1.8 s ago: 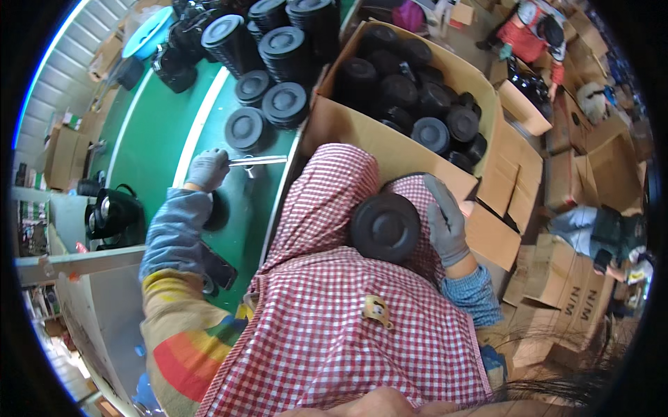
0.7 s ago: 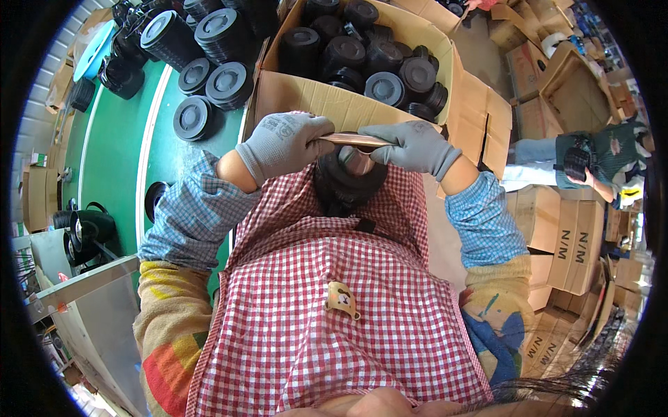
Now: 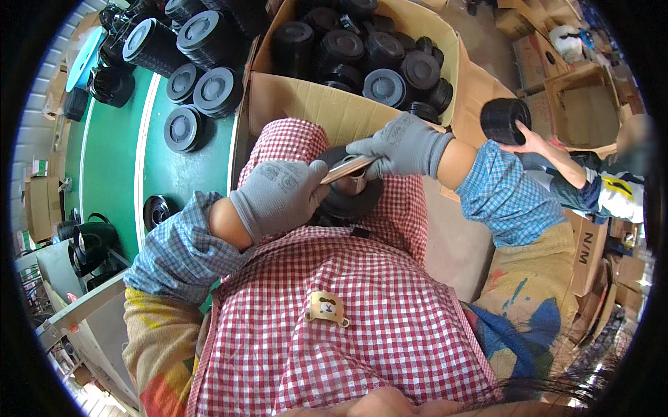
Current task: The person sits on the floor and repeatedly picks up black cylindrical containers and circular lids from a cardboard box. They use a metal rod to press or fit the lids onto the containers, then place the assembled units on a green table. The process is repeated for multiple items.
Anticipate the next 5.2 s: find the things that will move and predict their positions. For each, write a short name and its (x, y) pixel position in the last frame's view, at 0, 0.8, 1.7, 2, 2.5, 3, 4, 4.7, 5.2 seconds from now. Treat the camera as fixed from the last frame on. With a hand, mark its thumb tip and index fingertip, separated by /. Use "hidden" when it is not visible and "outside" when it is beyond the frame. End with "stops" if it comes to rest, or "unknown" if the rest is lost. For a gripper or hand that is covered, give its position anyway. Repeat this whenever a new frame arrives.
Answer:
metal T-handle rod tool: (350, 170) (333, 137) (345, 159) (345, 154) (354, 146) (335, 161) (341, 161) (334, 141) (383, 92)
black thermos jug: (347, 208) (347, 208) (347, 208) (347, 208) (347, 208) (347, 208) (347, 208) (347, 208) (323, 162)
black round lid: (350, 191) (327, 181) (328, 178) (330, 176) (337, 160) (341, 183) (341, 179) (336, 171) (318, 138)
left hand: (322, 186)/(315, 179) (344, 124)/(333, 127) (406, 215)/(404, 203) (389, 226)/(393, 220) (346, 217)/(343, 213) (332, 188)/(321, 173) (328, 192)/(321, 170) (314, 143)/(327, 115) (305, 204)/(316, 203)
right hand: (373, 172)/(352, 149) (334, 208)/(310, 148) (305, 135)/(299, 158) (328, 117)/(333, 141) (359, 177)/(357, 140) (346, 169)/(346, 142) (358, 175)/(350, 147) (352, 158)/(358, 146) (385, 113)/(384, 114)

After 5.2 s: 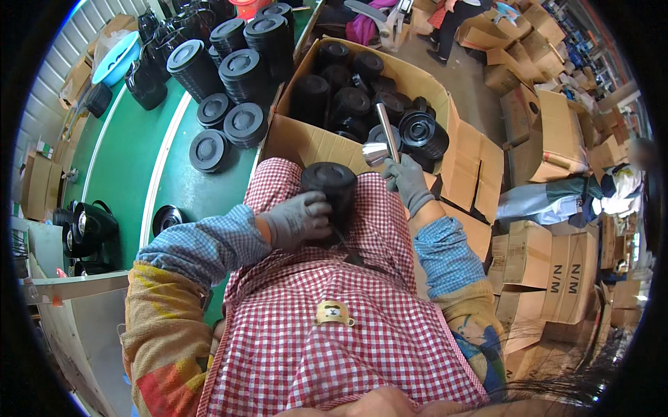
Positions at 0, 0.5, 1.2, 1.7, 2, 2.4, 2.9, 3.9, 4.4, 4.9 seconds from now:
metal T-handle rod tool: (387, 141) (310, 130) (215, 190) stops
black thermos jug: (330, 200) (217, 141) (133, 111) (130, 103) stops
black thermos jug: (94, 225) (94, 225) (94, 225) (94, 225) (94, 225) (94, 225) (94, 225) (99, 214) (156, 129) (351, 209)
stack of black lids: (423, 136) (423, 136) (423, 136) (423, 136) (424, 141) (407, 127) (151, 212) (148, 266) stops
left hand: (313, 232)/(323, 232) (185, 173)/(185, 159) (140, 118)/(136, 126) (190, 105)/(192, 93) (403, 162)/(403, 133) (403, 154)/(396, 129) (153, 244)/(138, 214) (105, 219)/(90, 218) (152, 169)/(140, 156) (320, 190)/(335, 180)
right hand: (387, 160)/(386, 160) (330, 149)/(326, 135) (319, 161)/(316, 143) (466, 161)/(466, 165) (445, 144)/(444, 149) (432, 131)/(430, 130) (178, 206)/(175, 196) (314, 161)/(312, 151) (339, 159)/(334, 138) (381, 215)/(391, 184)

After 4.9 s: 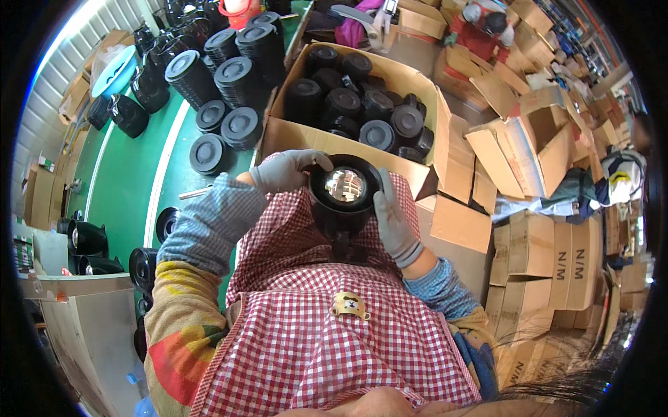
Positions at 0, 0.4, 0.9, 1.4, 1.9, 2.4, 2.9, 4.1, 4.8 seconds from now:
black thermos jug: (343, 198) (351, 201) (339, 210) (344, 211) (345, 212) (345, 212) (345, 223) (355, 201) (337, 210)
black round lid: (240, 124) (240, 124) (240, 124) (240, 124) (235, 117) (364, 167) (354, 191) (362, 178) (347, 183)
left hand: (313, 182)/(327, 172) (307, 165)/(307, 153) (311, 246)/(310, 207) (245, 146)/(231, 125) (228, 137)/(226, 118) (342, 152)/(356, 151) (346, 176)/(358, 180) (363, 210)/(364, 157) (340, 175)/(330, 137)
right hand: (372, 200)/(381, 170) (372, 225)/(383, 194) (349, 208)/(352, 186) (357, 218)/(347, 192) (366, 159)/(366, 145) (392, 162)/(366, 169) (366, 193)/(367, 198) (368, 187)/(363, 166) (359, 204)/(353, 180)

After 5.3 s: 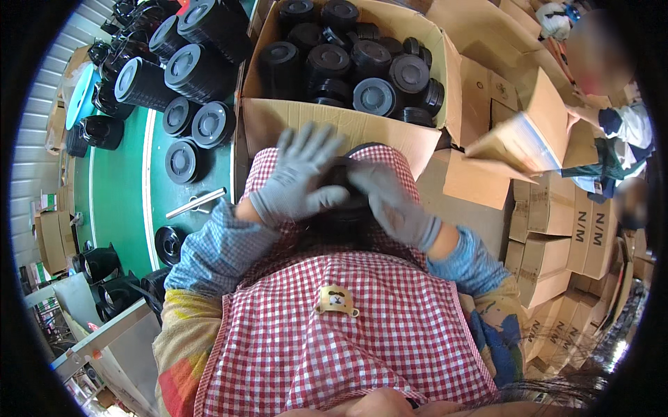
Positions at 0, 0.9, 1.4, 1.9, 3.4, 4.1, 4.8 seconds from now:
metal T-handle rod tool: (197, 203) (197, 203) (197, 203) (197, 203) (261, 166) (343, 189) (338, 184)
black thermos jug: (339, 212) (313, 227) (311, 229) (339, 215) stops
black round lid: (342, 188) (322, 186) (321, 186) (339, 200) (317, 216) (335, 215) (309, 180)
left hand: (344, 192)/(338, 134) (357, 177)/(357, 169) (368, 169)/(359, 165) (331, 178)/(341, 158) (223, 197)/(223, 180) (322, 192)/(331, 174) (330, 109)/(335, 90)
right hand: (355, 205)/(351, 171) (325, 240)/(290, 209) (317, 239)/(289, 210) (367, 208)/(346, 155) (313, 196)/(289, 132) (360, 212)/(353, 171) (357, 170)/(305, 123)

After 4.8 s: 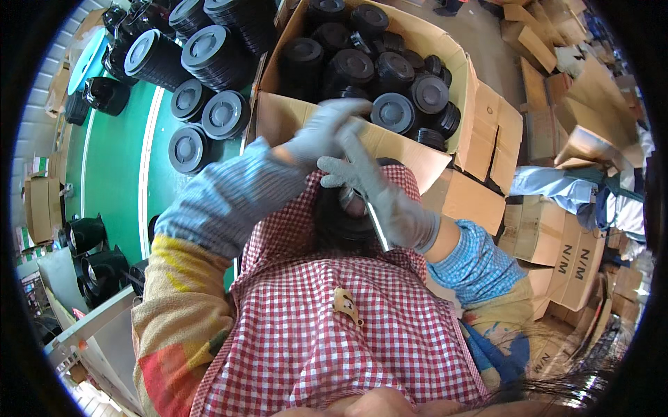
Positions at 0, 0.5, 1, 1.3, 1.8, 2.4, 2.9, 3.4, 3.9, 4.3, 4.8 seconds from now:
metal T-handle rod tool: (368, 211) (355, 183) (375, 192) (347, 199) (359, 185) (351, 179) (354, 186) (432, 148) (408, 126) (214, 178) (192, 186)
black thermos jug: (343, 225) (343, 225) (343, 225) (343, 225) (343, 225) (343, 225) (343, 225) (334, 203) (306, 167) (111, 145) (136, 85)
black round lid: (348, 208) (341, 200) (355, 190) (351, 201) (359, 208) (351, 203) (340, 208) (336, 185) (292, 126) hidden hidden
left hand: (357, 123)/(364, 104) (403, 265)/(401, 249) (353, 268)/(355, 261) (308, 206)/(316, 159) (341, 215)/(327, 211) (317, 201)/(330, 192) (343, 176)/(359, 167) (288, 231)/(301, 224) (274, 199)/(277, 187) (116, 178)/(113, 176) (138, 94)/(137, 96)
right hand: (396, 205)/(340, 141) (370, 167)/(315, 161) (380, 221)/(382, 185) (363, 207)/(362, 173) (372, 200)/(352, 169) (366, 204)/(326, 173) (348, 207)/(346, 189) (430, 156)/(427, 149) (407, 138)/(410, 117) (248, 184)/(231, 159) (258, 178)/(244, 157)

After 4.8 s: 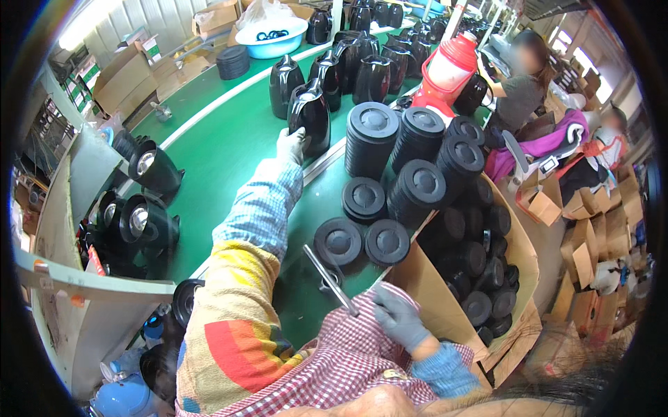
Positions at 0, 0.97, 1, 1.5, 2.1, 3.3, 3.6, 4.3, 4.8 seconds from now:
black thermos jug: (309, 120) (298, 101) stops
black thermos jug: (156, 170) (157, 157) (162, 151) (435, 314) (415, 375) (423, 395) (415, 387) (416, 383) (419, 384)
black round lid: (387, 241) (387, 241) (387, 241) (387, 241) (387, 241) (440, 380) (436, 370) stops
left hand: (303, 128)/(298, 126) (165, 158)/(163, 146) (168, 155)/(166, 141) (410, 317)/(429, 298) (399, 403)/(410, 393) (429, 380)/(446, 367) (437, 347)/(440, 352) (431, 357)/(436, 353) (434, 356)/(439, 353)
right hand: (375, 310)/(375, 286) (455, 354)/(462, 341) (457, 355)/(464, 342) (463, 332)/(475, 291) (429, 355)/(424, 343) (459, 377)/(442, 369) (455, 367)/(444, 363) (445, 364)/(443, 359) (437, 376)/(441, 356)

